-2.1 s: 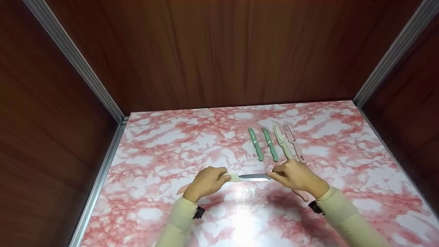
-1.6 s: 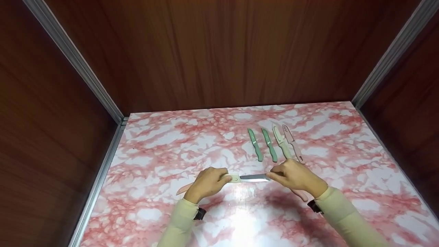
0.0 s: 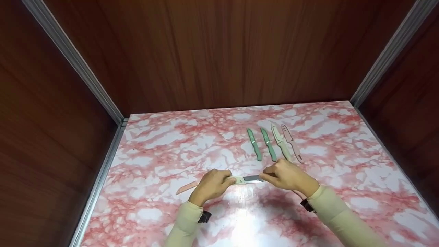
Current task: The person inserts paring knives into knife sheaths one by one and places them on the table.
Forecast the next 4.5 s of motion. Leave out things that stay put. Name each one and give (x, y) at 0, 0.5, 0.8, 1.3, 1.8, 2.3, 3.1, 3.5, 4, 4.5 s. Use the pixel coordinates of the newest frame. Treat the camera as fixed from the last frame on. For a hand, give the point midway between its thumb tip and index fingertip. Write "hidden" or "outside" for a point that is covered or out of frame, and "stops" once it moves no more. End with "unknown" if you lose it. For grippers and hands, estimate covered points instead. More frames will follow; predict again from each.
cream-handled paring knife: (261, 178) (259, 179) (258, 179) (257, 179) (256, 178) (255, 178) (254, 178) (253, 176) (269, 167) (291, 153)
cream knife sheath: (233, 180) (235, 181) (236, 181) (237, 181) (237, 180) (238, 180) (239, 179) (238, 177) (250, 167) (275, 147)
left hand: (236, 180) (239, 181) (239, 180) (241, 180) (241, 180) (242, 179) (243, 178) (242, 178) (218, 175) (199, 176)
right hand: (269, 177) (265, 178) (264, 178) (265, 176) (264, 175) (264, 175) (263, 174) (260, 174) (275, 166) (297, 152)

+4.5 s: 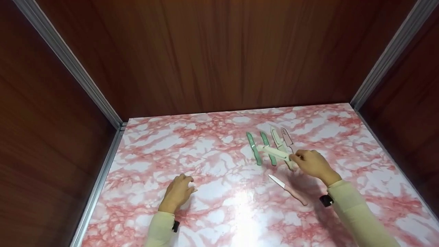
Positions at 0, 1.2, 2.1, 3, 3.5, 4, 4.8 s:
cream-handled paring knife: (291, 158) (307, 149) stops
cream knife sheath: (274, 152) (300, 138) stops
salmon-pink paring knife: (287, 189) (287, 189) (287, 189) (287, 188) (283, 180) (273, 176) (262, 182)
salmon-pink knife sheath: (189, 190) (188, 193) (189, 190) (202, 179) (212, 178) (224, 181) (231, 184)
left hand: (198, 182) (194, 187) (196, 188) (208, 178) (219, 177) (229, 179) (237, 184)
right hand: (297, 157) (311, 150) (303, 155) (294, 189) (289, 181) (277, 176) (270, 180)

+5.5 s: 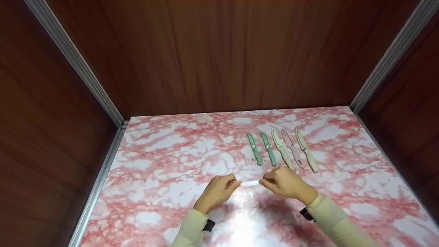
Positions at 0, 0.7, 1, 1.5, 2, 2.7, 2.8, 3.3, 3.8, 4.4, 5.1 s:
salmon-pink paring knife: (261, 183) (258, 183) (257, 182) (256, 181) (256, 182) (254, 184) (254, 184) (253, 184) (252, 184) (253, 183) (255, 183)
salmon-pink knife sheath: (233, 184) (234, 184) (234, 183) (235, 183) (236, 183) (237, 185) (237, 185) (239, 185) (240, 185) (242, 183) (245, 183)
left hand: (241, 184) (243, 183) (243, 182) (244, 182) (244, 183) (246, 184) (246, 184) (246, 184) (246, 184) (249, 183) (253, 182)

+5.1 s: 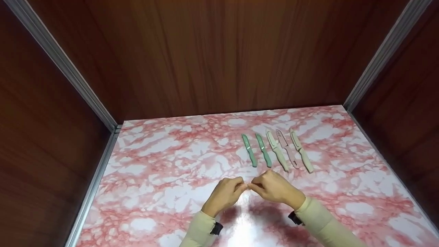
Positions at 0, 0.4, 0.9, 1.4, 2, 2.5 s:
salmon-pink paring knife: (250, 186) (252, 186) (281, 160) (312, 146) (320, 150) hidden
salmon-pink knife sheath: (240, 186) (241, 187) (267, 156) (300, 139) (312, 142) hidden
left hand: (248, 185) (243, 186) (216, 187) (206, 192) (204, 193) unknown
right hand: (257, 187) (258, 185) (285, 161) (315, 145) (324, 150) unknown

